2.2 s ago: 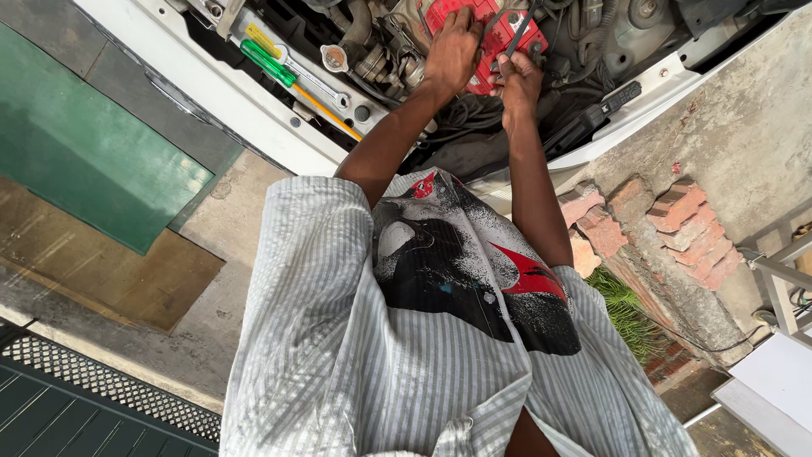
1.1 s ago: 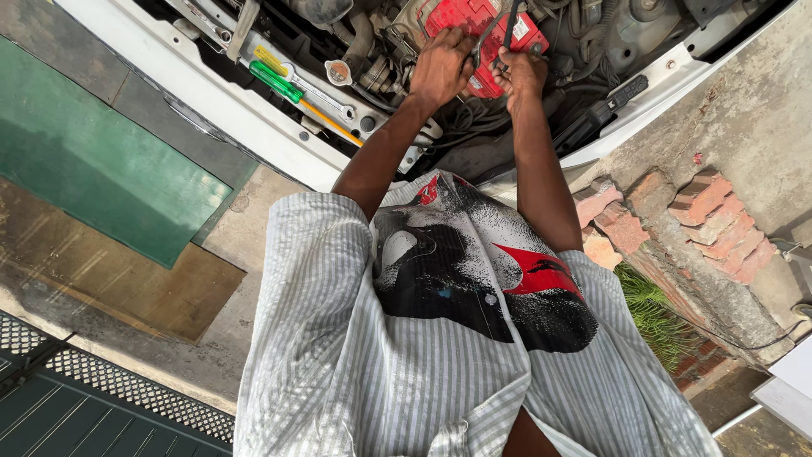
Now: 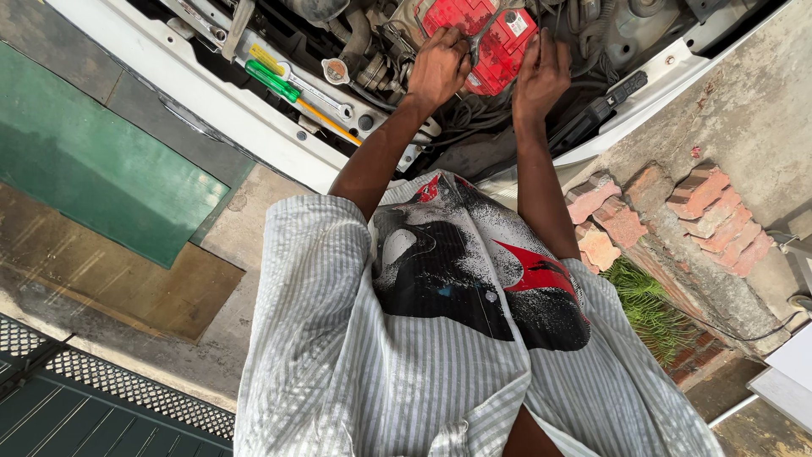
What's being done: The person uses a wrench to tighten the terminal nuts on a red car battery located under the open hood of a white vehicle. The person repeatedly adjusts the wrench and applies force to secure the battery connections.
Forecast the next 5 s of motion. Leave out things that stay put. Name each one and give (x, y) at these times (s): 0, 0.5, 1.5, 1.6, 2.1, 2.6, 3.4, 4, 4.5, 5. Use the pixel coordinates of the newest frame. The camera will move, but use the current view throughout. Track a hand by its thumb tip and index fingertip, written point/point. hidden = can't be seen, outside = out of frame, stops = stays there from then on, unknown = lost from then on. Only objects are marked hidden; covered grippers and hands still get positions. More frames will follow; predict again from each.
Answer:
long dark ring wrench: (537, 16) (522, 17) (495, 44) (493, 45) (515, 30) (536, 28) (541, 25) (543, 31) (544, 36) (537, 36)
left hand: (463, 58)/(462, 50) (464, 59)/(464, 50) (490, 23)/(494, 10) (493, 23)/(500, 9) (490, 35)/(499, 11) (496, 32)/(519, 4) (495, 36)/outside (497, 42)/(494, 20) unknown
right hand: (538, 42)/(543, 30) (515, 43)/(523, 30) (478, 56)/(491, 38) (474, 57)/(496, 35) (498, 64)/(517, 34) (535, 48)/(540, 40) (551, 40)/(543, 41) (502, 47)/(494, 46) (554, 40)/(553, 43) (543, 45)/(537, 44)

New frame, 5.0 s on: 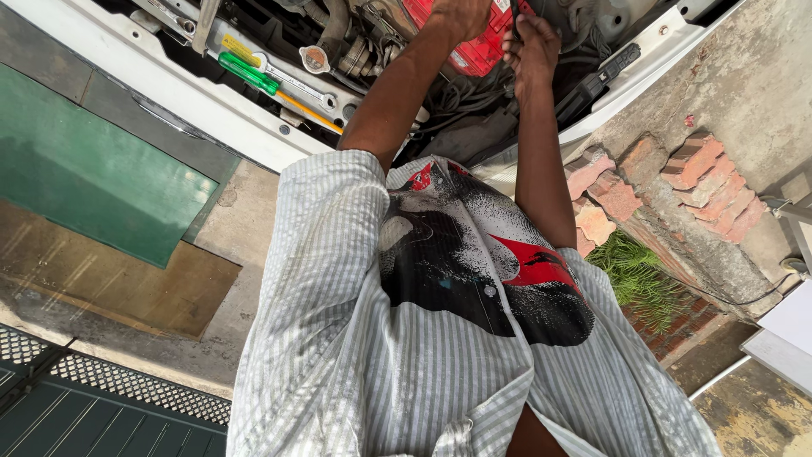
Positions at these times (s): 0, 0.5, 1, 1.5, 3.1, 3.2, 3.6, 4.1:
long dark ring wrench: (515, 13) (507, 10) (487, 5) hidden (482, 13) (486, 12) (499, 11) (515, 8)
right hand: (522, 22)/(516, 21) (511, 20)/(507, 18) (480, 24)/(475, 24) (475, 27)/(470, 28) (478, 33)/(486, 22) (477, 36)/(483, 29) (481, 29)/(480, 31) (521, 21)/(522, 22)

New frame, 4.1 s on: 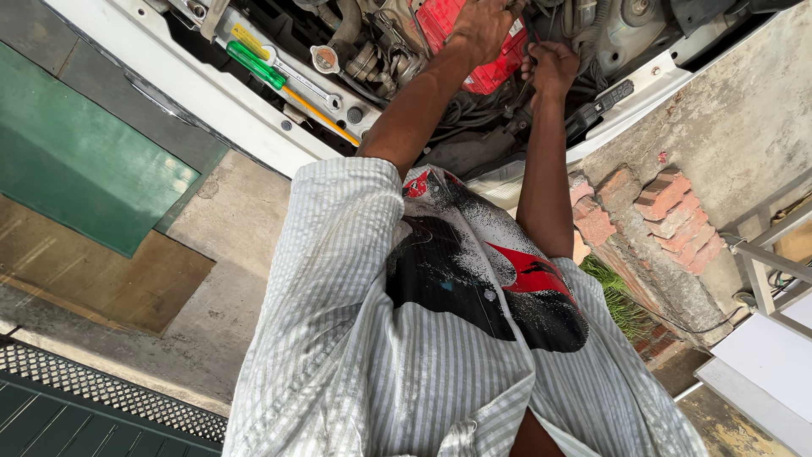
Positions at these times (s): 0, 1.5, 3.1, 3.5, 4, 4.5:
long dark ring wrench: (529, 29) (513, 18) (500, 40) (502, 35) stops
right hand: (533, 42)/(534, 43) (496, 69)/(509, 49) (482, 62)/(496, 47) (486, 64)/(497, 49) (485, 61)/(497, 44) (494, 67)/(504, 51)

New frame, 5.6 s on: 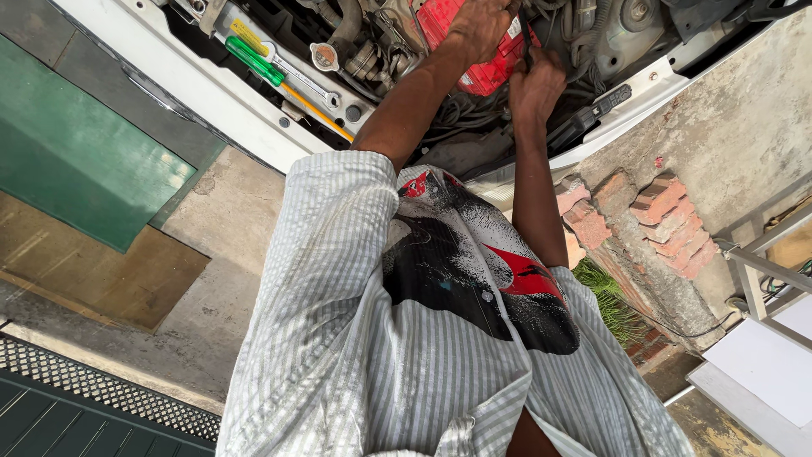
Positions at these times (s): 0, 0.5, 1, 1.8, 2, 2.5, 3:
long dark ring wrench: (525, 30) (542, 14) (520, 24) (526, 30) (521, 35) outside outside
small silver wrench: hidden hidden hidden hidden hidden (414, 67) (396, 112)
left hand: (484, 40)/(491, 24) (482, 46)/(496, 15) (483, 51)/(504, 8) (501, 18)/(503, 5) outside (414, 76)/(424, 91) (397, 118)/(408, 131)
right hand: (523, 64)/(530, 51) (562, 32)/(571, 17) (527, 49)/(533, 45) (514, 53)/(524, 38) (511, 61)/(522, 45) (522, 8)/(535, 1) (510, 3)/outside

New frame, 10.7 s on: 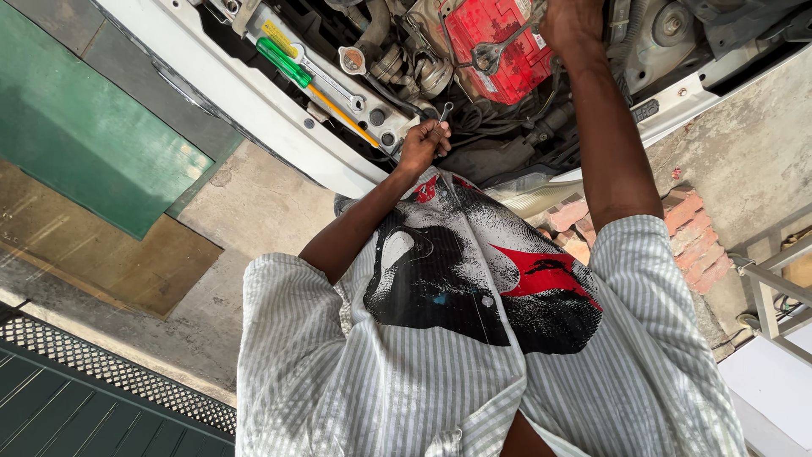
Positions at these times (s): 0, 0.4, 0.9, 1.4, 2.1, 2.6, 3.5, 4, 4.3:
small silver wrench: (444, 116) (444, 116) (446, 116) (446, 115) hidden hidden (407, 105) stops
left hand: (445, 124)/(447, 140) (444, 125)/(448, 139) (446, 123)/(450, 139) (446, 121)/(450, 137) (487, 57)/(478, 57) (476, 49)/(462, 67) (410, 113)/(416, 131) stops
right hand: (552, 6)/(554, 3) (551, 5)/(553, 5) (548, 14)/(551, 7) (542, 14)/(546, 1) (469, 119)/(463, 116) (462, 137)/(457, 133) (512, 70)/(513, 62) (488, 53)/(490, 48) (521, 40)/(525, 35)

